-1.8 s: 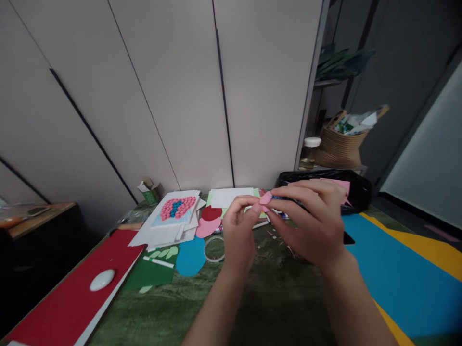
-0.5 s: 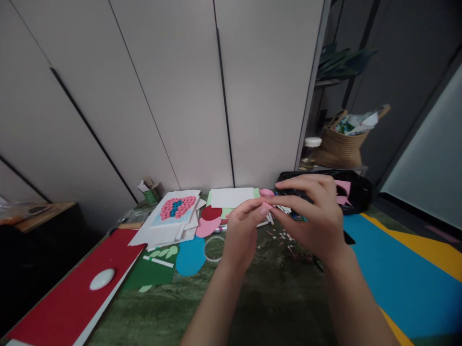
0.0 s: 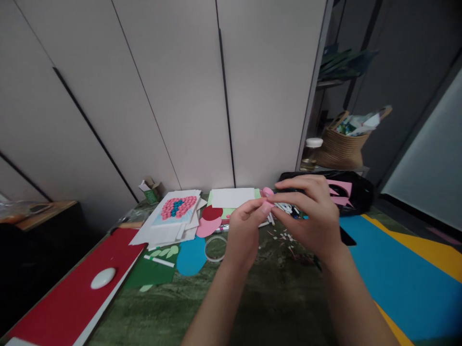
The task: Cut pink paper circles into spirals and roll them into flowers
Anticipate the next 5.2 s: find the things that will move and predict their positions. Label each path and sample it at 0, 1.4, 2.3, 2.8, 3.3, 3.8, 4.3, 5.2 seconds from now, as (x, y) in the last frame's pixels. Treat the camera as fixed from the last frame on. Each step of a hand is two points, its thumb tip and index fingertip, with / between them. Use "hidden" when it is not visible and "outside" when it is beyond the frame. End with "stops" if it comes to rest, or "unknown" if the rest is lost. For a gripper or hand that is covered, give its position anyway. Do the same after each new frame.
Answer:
left hand: (269, 204)/(273, 201) (263, 206)/(261, 202) (262, 205)/(258, 203) (265, 210)/(261, 206) (264, 210)/(264, 208) (267, 212)/(271, 210) (269, 214)/(265, 210) (269, 214)/(263, 212)
right hand: (273, 201)/(270, 199) (268, 205)/(263, 202) (265, 204)/(262, 204) (264, 206)/(263, 204) (267, 206)/(265, 202) (271, 208)/(270, 207) (270, 207)/(266, 204) (268, 205)/(266, 207)

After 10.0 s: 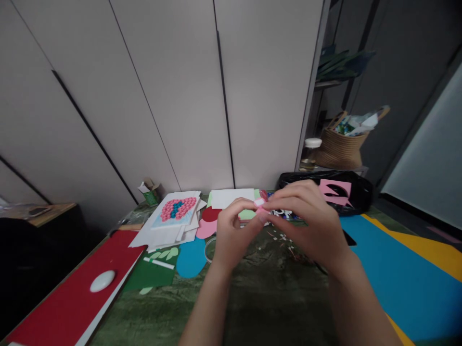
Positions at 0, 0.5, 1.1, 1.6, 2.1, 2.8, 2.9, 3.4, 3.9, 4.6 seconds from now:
small pink paper flower: (261, 208) (261, 218) (264, 224) (263, 223) (260, 219) (261, 223) (261, 223) (259, 219) (260, 224) (260, 231)
left hand: (265, 213)/(265, 212) (264, 222)/(263, 219) (266, 232)/(265, 228) (266, 231)/(264, 227) (264, 224)/(261, 223) (265, 226)/(262, 227) (265, 227)/(262, 228) (263, 223)/(260, 224) (264, 226)/(261, 230) (263, 236)/(264, 236)
right hand: (268, 213)/(264, 208) (271, 217)/(259, 212) (268, 221)/(260, 218) (268, 220)/(261, 220) (266, 217)/(262, 215) (268, 218)/(263, 222) (268, 218)/(263, 222) (268, 219)/(264, 218) (267, 220)/(265, 225) (268, 224)/(266, 231)

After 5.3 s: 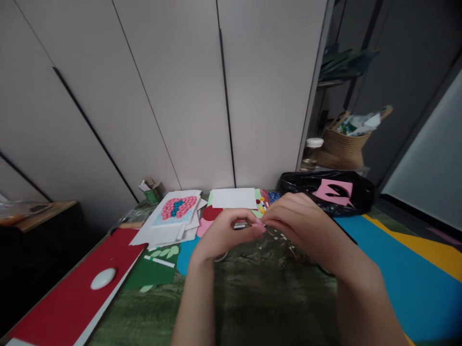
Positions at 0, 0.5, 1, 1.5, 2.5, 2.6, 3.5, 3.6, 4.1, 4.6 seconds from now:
small pink paper flower: (259, 227) (259, 230) (261, 236) (260, 231) (262, 216) (264, 216) (268, 219) stops
left hand: (266, 230)/(262, 233) (264, 231)/(263, 235) (267, 244)/(264, 243) (264, 238)/(265, 236) (268, 220)/(265, 220) (269, 220)/(266, 220) (264, 217)/(269, 226) stops
right hand: (271, 220)/(266, 227) (271, 223)/(269, 230) (273, 223)/(271, 230) (298, 188)/(297, 190) (278, 223)/(271, 220) (279, 221)/(271, 218) (277, 219)/(275, 223) stops

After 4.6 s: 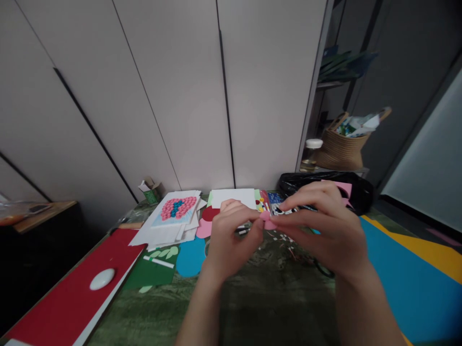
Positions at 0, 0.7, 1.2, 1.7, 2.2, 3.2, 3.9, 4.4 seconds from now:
small pink paper flower: (268, 221) (269, 222) (268, 224) (268, 228) (268, 228) (258, 221) (258, 204) (252, 203)
left hand: (264, 219)/(269, 228) (263, 222)/(269, 229) (258, 225)/(267, 232) (260, 240)/(270, 234) (267, 235)/(270, 235) (261, 225)/(261, 228) (259, 205)/(261, 206) (250, 200)/(249, 199)
right hand: (276, 218)/(277, 222) (274, 221)/(275, 222) (272, 224)/(270, 225) (272, 228)/(273, 223) (271, 232)/(269, 223) (259, 225)/(261, 222) (262, 206)/(264, 207) (266, 201)/(265, 205)

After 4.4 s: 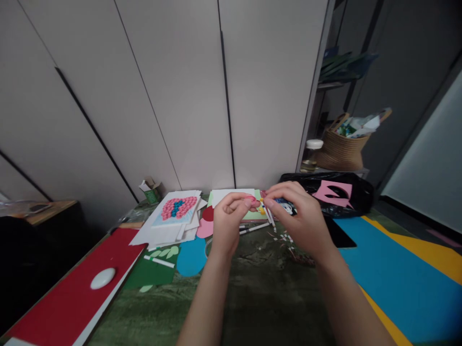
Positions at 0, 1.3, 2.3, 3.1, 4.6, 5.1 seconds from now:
small pink paper flower: (254, 203) (263, 203) (263, 200) (262, 200) (244, 199) (244, 195)
thin wooden stick: hidden hidden hidden (332, 253) (332, 253) (306, 238)
left hand: (252, 200)/(251, 198) (263, 205)/(263, 199) (258, 201)/(258, 197) (256, 203)/(259, 195) (245, 196)/(238, 192) (244, 194)/(240, 190)
right hand: (268, 200)/(267, 205) (264, 204)/(260, 196) stops

